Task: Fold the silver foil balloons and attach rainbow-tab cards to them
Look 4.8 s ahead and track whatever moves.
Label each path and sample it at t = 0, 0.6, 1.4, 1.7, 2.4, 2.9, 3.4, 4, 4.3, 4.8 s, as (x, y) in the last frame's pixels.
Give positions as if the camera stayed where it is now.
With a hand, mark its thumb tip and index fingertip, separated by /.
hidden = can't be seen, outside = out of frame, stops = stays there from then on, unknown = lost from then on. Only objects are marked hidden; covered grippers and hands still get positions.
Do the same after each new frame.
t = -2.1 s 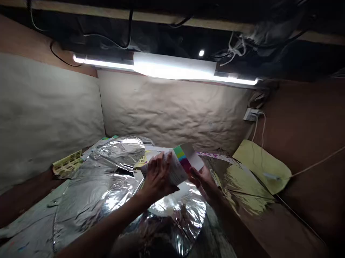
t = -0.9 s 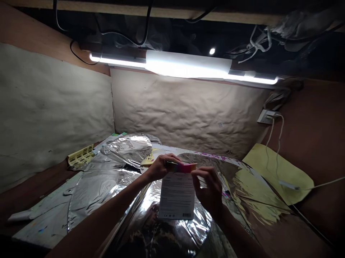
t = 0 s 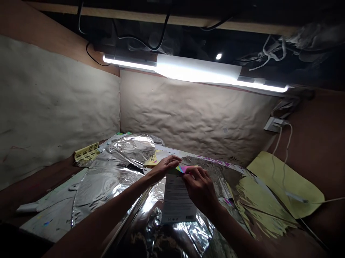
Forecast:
white card packet with rainbow tab: (178, 196) (185, 193) (188, 188) (185, 188) (192, 195) (193, 197) (185, 198) (117, 149) (95, 133) (95, 135)
white paper strip: hidden hidden hidden hidden hidden hidden (169, 168) (169, 168) (164, 170) (159, 139)
left hand: (180, 164)/(182, 162) (189, 180)/(192, 170) (189, 164)/(188, 165) (184, 158)/(183, 159) (190, 168)/(191, 163) (194, 170)/(193, 172) (180, 195)/(182, 190) unknown
right hand: (186, 176)/(183, 180) (197, 178)/(193, 171) (192, 164)/(191, 165) (191, 183)/(188, 181) (195, 177)/(194, 178) (197, 176)/(197, 172) (200, 176)/(195, 176) (161, 163)/(164, 158) (165, 172)/(165, 163) (171, 145)/(168, 141)

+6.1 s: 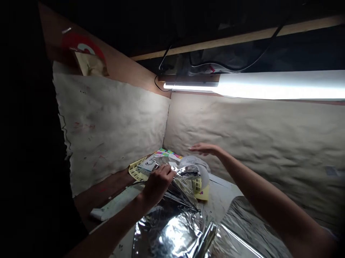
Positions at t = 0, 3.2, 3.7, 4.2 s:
silver foil balloon: (253, 229) (253, 229) (253, 229) outside
silver foil balloon: (181, 188) (167, 169) stops
left hand: (170, 175)/(175, 175) outside outside outside
right hand: (189, 152)/(192, 153) (322, 249)/(312, 241) outside unknown

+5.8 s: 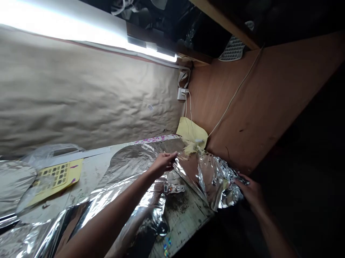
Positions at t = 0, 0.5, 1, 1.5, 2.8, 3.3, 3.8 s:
silver foil balloon: (181, 168) (156, 179) (124, 217) (110, 241) hidden (128, 249) outside
left hand: (180, 152)/(174, 161) (91, 219)/(65, 243) outside outside (108, 244)/(100, 207) outside outside

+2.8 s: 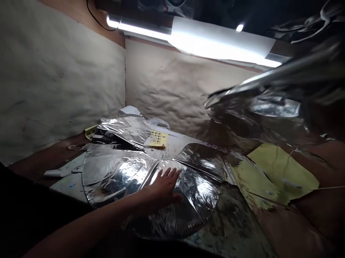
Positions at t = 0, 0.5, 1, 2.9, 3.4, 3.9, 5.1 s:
silver foil balloon: hidden (199, 212) (204, 229) (193, 171) (200, 189) (197, 178) (198, 204)
left hand: (182, 197)/(181, 170) (165, 209)/(171, 207) (171, 198)/(172, 198) (182, 152)/(176, 157) (199, 224)/(199, 224) (181, 167)/(185, 168) (182, 225)/(190, 194)

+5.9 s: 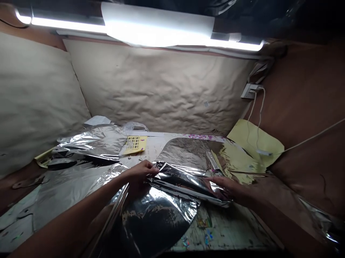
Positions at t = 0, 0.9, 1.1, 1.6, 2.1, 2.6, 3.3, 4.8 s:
silver foil balloon: (186, 184) (188, 179) (183, 177) (179, 174) (159, 211) (157, 213) (163, 194) (170, 201)
left hand: (162, 170)/(150, 175) (179, 183)/(178, 167) (179, 177)/(177, 163) (173, 175)/(172, 160) (170, 191)/(172, 169) (141, 222)/(155, 214) (153, 208)/(151, 213) (158, 212)/(152, 182)
right hand: (211, 183)/(206, 185) (197, 189)/(193, 173) (185, 192)/(183, 174) (185, 183)/(185, 168) (190, 250)/(177, 230) (166, 235)/(156, 224) (168, 201)/(174, 179) (180, 201)/(187, 182)

